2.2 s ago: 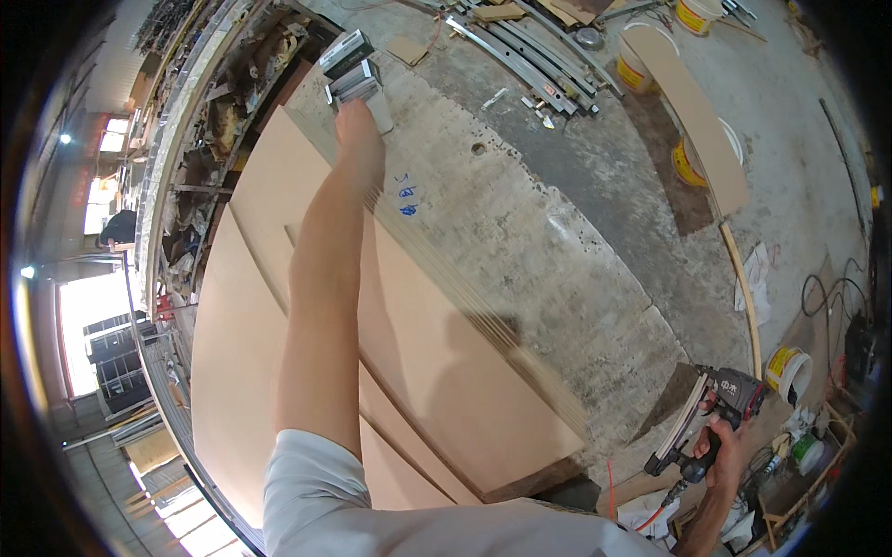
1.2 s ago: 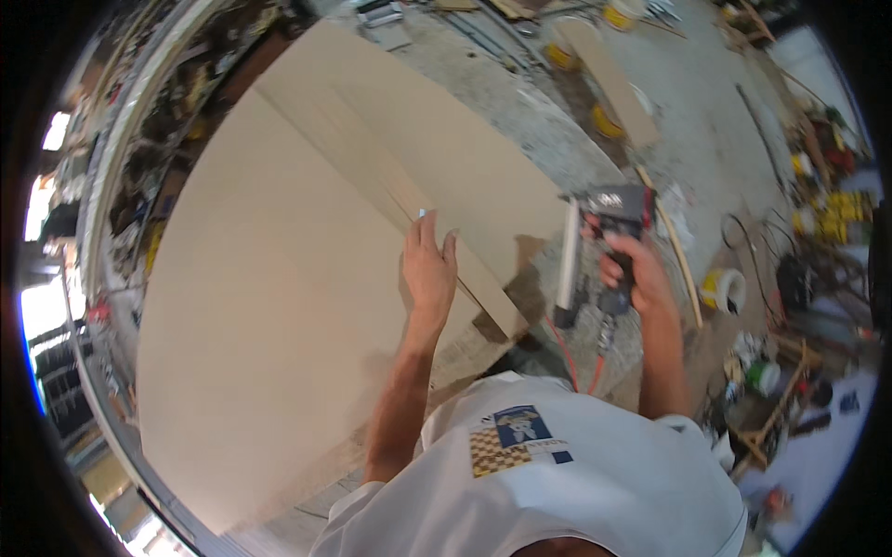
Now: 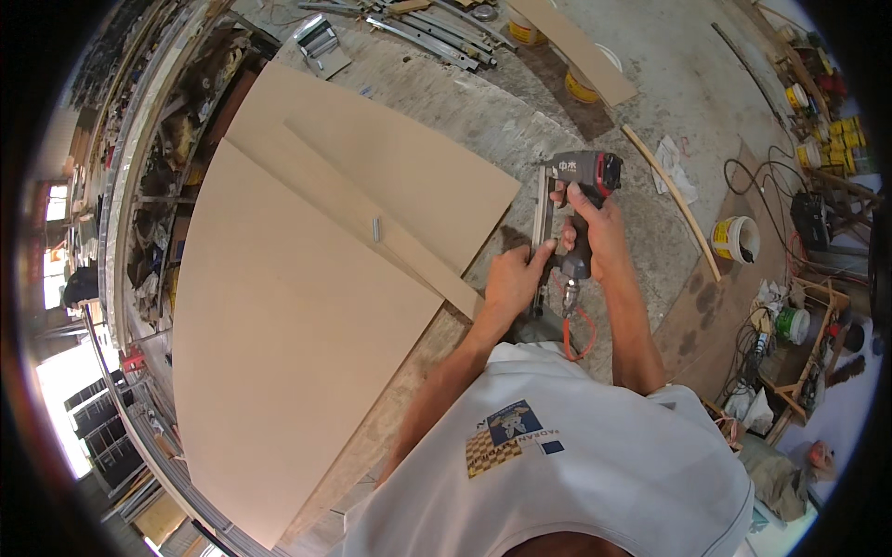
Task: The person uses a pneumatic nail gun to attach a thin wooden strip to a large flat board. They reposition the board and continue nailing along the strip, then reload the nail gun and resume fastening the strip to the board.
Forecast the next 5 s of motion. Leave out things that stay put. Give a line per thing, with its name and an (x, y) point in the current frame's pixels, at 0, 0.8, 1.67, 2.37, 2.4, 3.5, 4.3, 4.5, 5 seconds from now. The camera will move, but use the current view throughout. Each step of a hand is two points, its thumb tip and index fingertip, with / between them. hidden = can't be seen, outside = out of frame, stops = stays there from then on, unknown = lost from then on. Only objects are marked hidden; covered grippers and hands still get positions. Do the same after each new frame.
pneumatic nail gun: (574, 202) (589, 171) (544, 187) (562, 179) (564, 173) (509, 196) (427, 402) stops
small strip of metal nails: (376, 228) (410, 208) (488, 187) hidden hidden hidden hidden hidden hidden
orange air hose: (584, 351) (605, 330) (585, 337) (586, 329) (588, 325) (541, 349) (474, 387) (469, 387) (480, 382)
left hand: (550, 250)/(532, 267) (412, 206)/(408, 201) (501, 179)/(509, 186) (481, 233)/(482, 208) (479, 250)/(483, 222) (410, 290)/(402, 270) (356, 288)/(329, 262) stops
right hand: (577, 180)/(565, 189) (609, 151)/(572, 157) (571, 164)/(529, 173) (583, 156)/(540, 155) (587, 152)/(545, 149) (517, 191)/(496, 183) (426, 422)/(429, 407) (419, 422)/(423, 404) (427, 418)/(425, 394)

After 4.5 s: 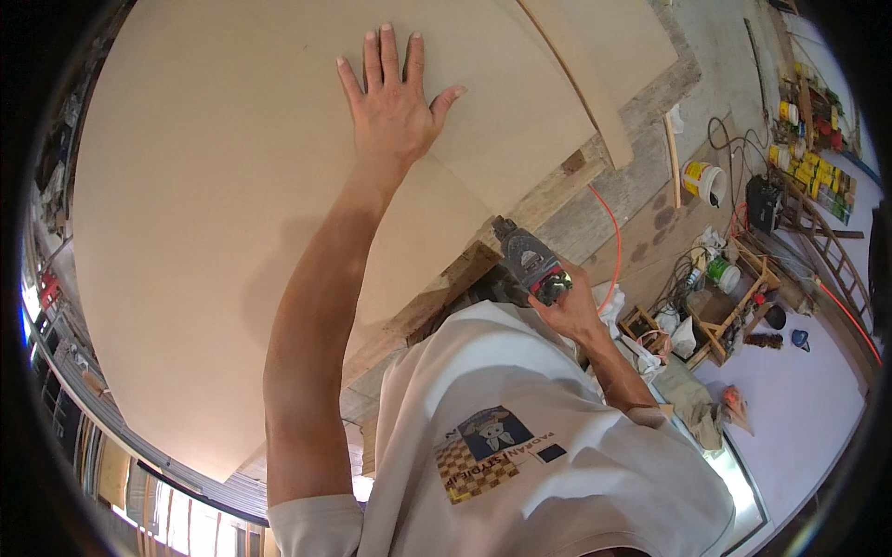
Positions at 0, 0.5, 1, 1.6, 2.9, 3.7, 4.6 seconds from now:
pneumatic nail gun: (531, 262) (529, 258) (534, 279) (530, 258) (546, 272) (624, 208) (677, 187)
orange air hose: (619, 245) (633, 240) (633, 244) (625, 247) (638, 251) (667, 237) hidden
left hand: (458, 86)/(417, 35) (459, 84)/(420, 37) (454, 82)/(417, 35) (447, 80)/(413, 34) (446, 80)/(414, 33) (356, 42)/(297, 23) outside
right hand: (529, 292)/(531, 267) (538, 286)/(532, 252) (545, 304)/(537, 265) (535, 285)/(533, 259) (545, 296)/(546, 272) (616, 240)/(612, 216) (671, 213)/(669, 192)

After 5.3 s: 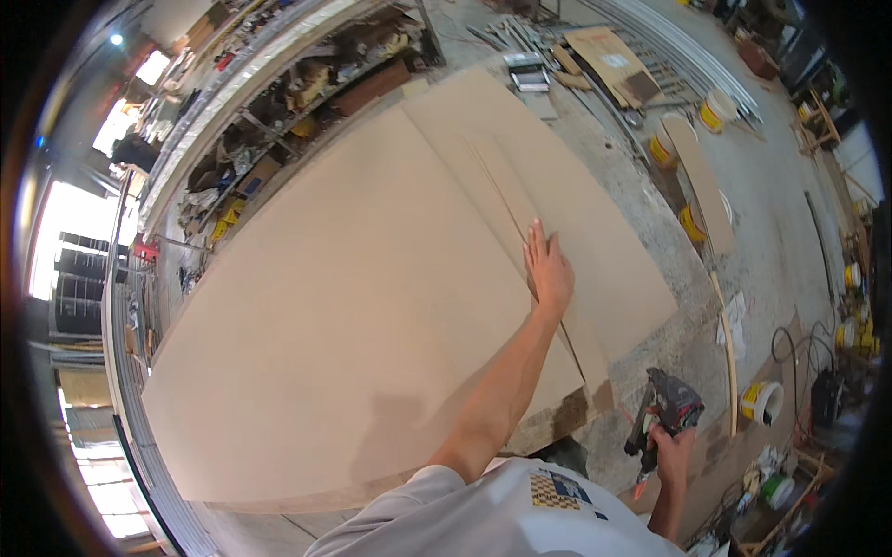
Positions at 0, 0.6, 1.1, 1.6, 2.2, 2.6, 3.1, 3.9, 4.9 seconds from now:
pneumatic nail gun: (668, 408) (653, 409) (630, 401) (617, 393) (603, 387) (603, 388) (581, 386) (461, 394) (468, 400)
thin wooden strip: (539, 251) (493, 272) (410, 277) (389, 264) (383, 261) (387, 263) (392, 266) (400, 279) (383, 245)
orange air hose: (638, 490) (620, 493) (606, 492) (597, 483) (586, 480) (587, 480) (586, 462) (583, 431) (573, 420)
left hand: (561, 256)/(550, 229) (523, 278)/(498, 252) (420, 262)/(396, 240) (390, 239)/(369, 224) (393, 242)/(371, 227) unknown
right hand: (655, 427)/(656, 414) (644, 425)/(646, 410) (621, 420)/(619, 408) (606, 413)/(610, 392) (595, 408)/(596, 386) (594, 408)/(596, 387) (567, 413)/(566, 404) (468, 419)/(479, 389) (471, 421)/(481, 398)

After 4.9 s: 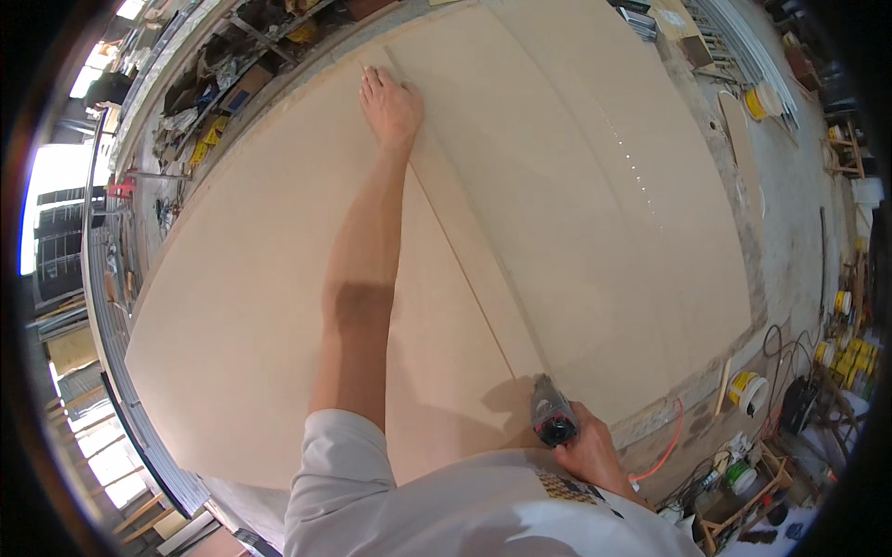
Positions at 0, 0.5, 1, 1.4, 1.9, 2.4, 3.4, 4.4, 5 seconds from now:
pneumatic nail gun: (552, 412) (550, 407) (544, 410) (547, 408) (541, 418) (545, 421) (593, 321) (422, 43) (418, 49)
thin wooden strip: (446, 199) (471, 241) (467, 238) (466, 241) (473, 249) (467, 231) (457, 225) (425, 187) (425, 187)
orange air hose: (670, 446) (666, 448) (666, 447) (664, 449) (676, 449) (679, 454) (632, 447) (606, 213) (601, 219)
left hand: (401, 83)/(378, 68) (452, 161)/(425, 133) (441, 162)/(422, 134) (439, 164)/(420, 136) (445, 159)/(423, 132) (449, 165)/(419, 137) (449, 164)/(427, 136) (455, 170)/(436, 136) (455, 170)/(434, 134)
right hand: (557, 439)/(566, 409) (554, 439)/(568, 403) (549, 437)/(563, 404) (549, 439)/(565, 405) (539, 448)/(559, 405) (541, 451)/(559, 409) (572, 336)/(574, 331) (402, 39)/(407, 46) (396, 44)/(400, 45)

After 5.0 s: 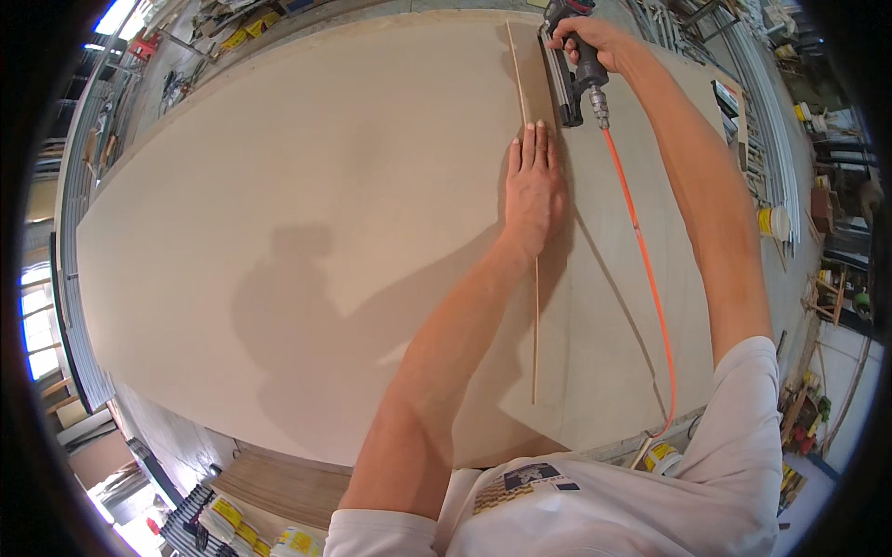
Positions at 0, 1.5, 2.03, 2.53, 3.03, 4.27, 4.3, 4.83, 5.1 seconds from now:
orange air hose: (651, 276) (650, 276) (651, 281) (648, 283) (652, 290) (639, 273) (642, 273) (637, 265) (642, 260)
left hand: (550, 175)/(548, 133) (556, 162)/(548, 119) (554, 148)/(547, 108) (554, 140)/(545, 100) (548, 123)/(540, 81) (540, 85)/(532, 47) (541, 83)/(533, 47) (543, 70)/(531, 41) (543, 68)/(532, 39)

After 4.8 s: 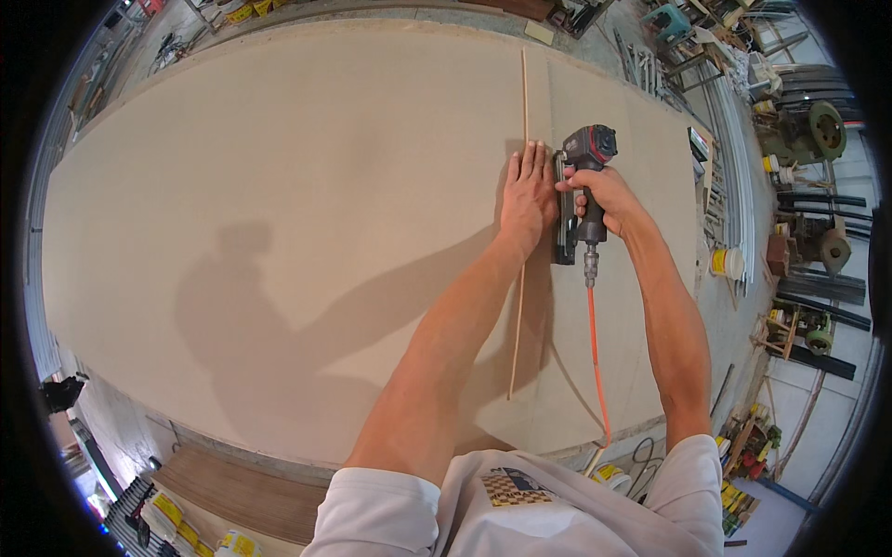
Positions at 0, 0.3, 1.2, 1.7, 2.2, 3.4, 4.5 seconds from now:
pneumatic nail gun: (584, 181) (585, 181) (581, 183) (581, 186) (580, 186) (580, 194) (582, 202)
orange air hose: (596, 369) (601, 366) (597, 358) (597, 356) (594, 346) (590, 324) (594, 313)
left hand: (549, 183)/(544, 150) (549, 179)/(545, 147) (548, 165)/(542, 132) (540, 146)/(543, 119) (539, 130)/(547, 103) (542, 103)/(545, 80) (545, 87)/(548, 67)
right hand: (571, 180)/(569, 175) (572, 181)/(571, 179) (569, 182)/(568, 183) (566, 191)/(564, 186) (565, 193)/(567, 189) (567, 200)/(566, 194) (569, 203)/(567, 203)

